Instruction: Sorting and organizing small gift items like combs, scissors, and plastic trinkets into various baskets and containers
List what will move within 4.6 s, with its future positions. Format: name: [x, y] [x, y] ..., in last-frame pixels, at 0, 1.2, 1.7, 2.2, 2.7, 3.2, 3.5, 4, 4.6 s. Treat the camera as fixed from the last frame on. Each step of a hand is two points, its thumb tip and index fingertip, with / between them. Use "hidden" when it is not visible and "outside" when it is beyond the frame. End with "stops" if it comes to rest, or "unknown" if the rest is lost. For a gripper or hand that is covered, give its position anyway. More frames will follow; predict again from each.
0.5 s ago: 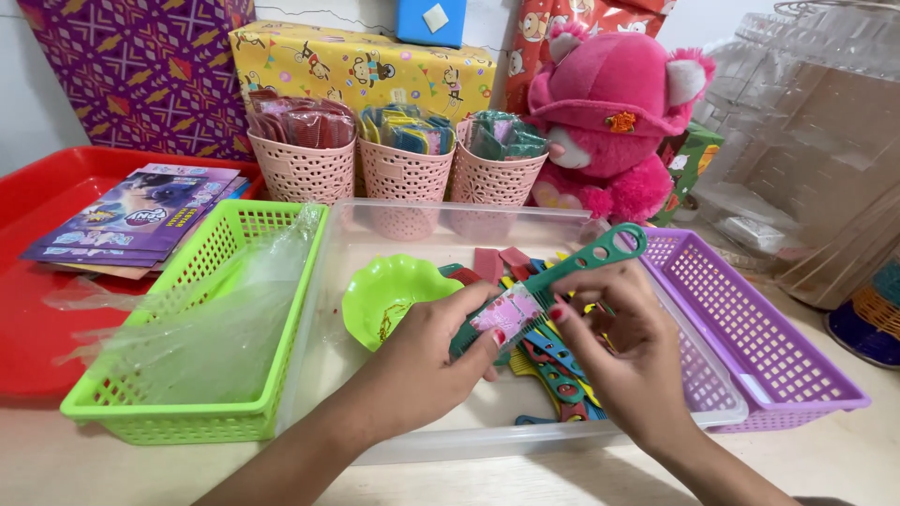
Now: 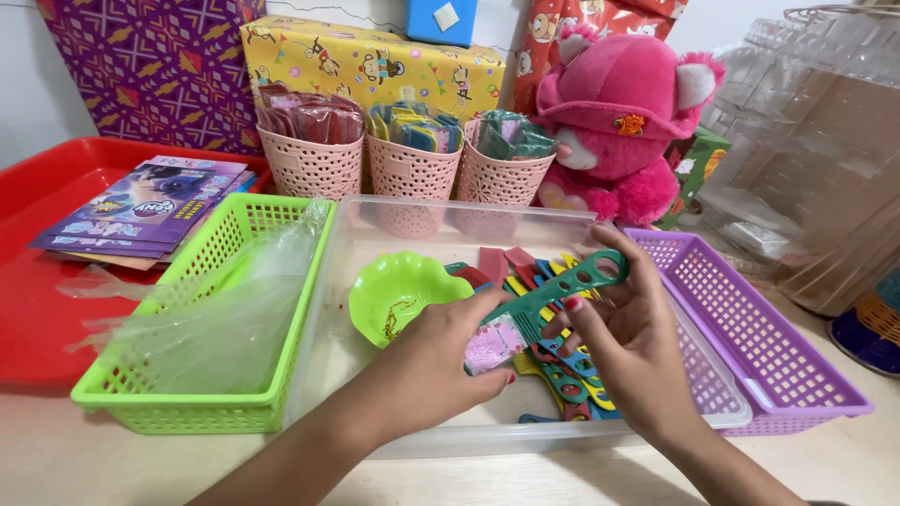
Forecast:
green comb in clear plastic sleeve with pink label: [539, 306] [522, 299] [507, 299] [534, 308] [535, 228] [539, 204] [515, 193] [503, 192] [499, 188]
left hand: [511, 377]/[521, 322] [507, 343]/[506, 284] [507, 334]/[499, 277] [541, 367]/[531, 270] [494, 294]/[494, 274] [502, 313]/[516, 290] [491, 302]/[501, 289] stops
right hand: [569, 299]/[596, 231] [570, 304]/[571, 239] [534, 344]/[550, 239] [573, 303]/[601, 255] [550, 316]/[534, 310] [562, 302]/[549, 312] [556, 316]/[541, 307] [544, 326]/[536, 312] [558, 311]/[550, 308]

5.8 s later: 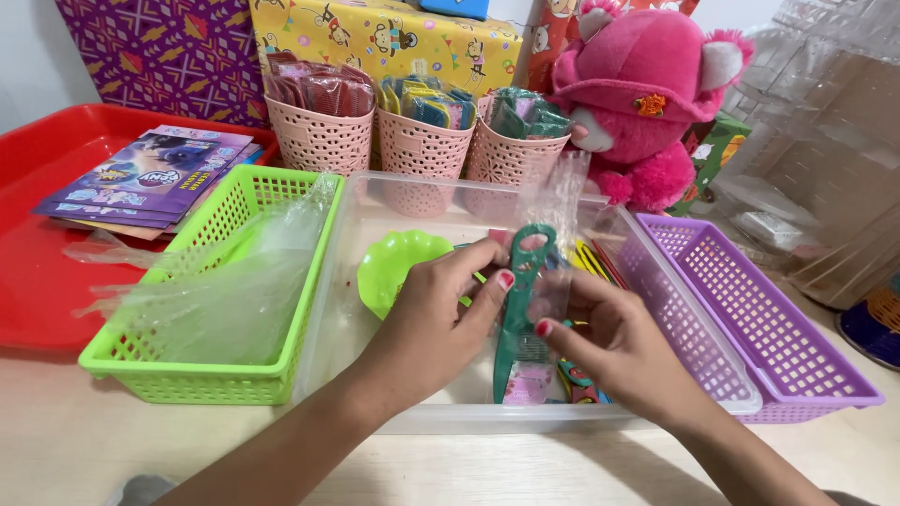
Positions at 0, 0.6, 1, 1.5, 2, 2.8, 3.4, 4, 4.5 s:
green comb in clear plastic sleeve with pink label: [526, 306] [525, 300] [526, 303] [513, 305] [511, 308] [521, 299] [539, 305] [523, 321] [521, 324]
left hand: [505, 276]/[521, 274] [504, 270]/[514, 272] [511, 272]/[515, 275] [506, 280]/[490, 313] [507, 282]/[499, 320] [512, 275]/[488, 303] [500, 304]/[490, 267] [383, 272]/[419, 248] [388, 246]/[412, 202]
right hand: [538, 326]/[525, 303] [548, 309]/[537, 302] [531, 334]/[517, 330] [526, 345]/[513, 347] [524, 356]/[515, 350] [535, 330]/[521, 309] [560, 314]/[574, 245] [533, 319]/[520, 278] [429, 305]/[427, 284]

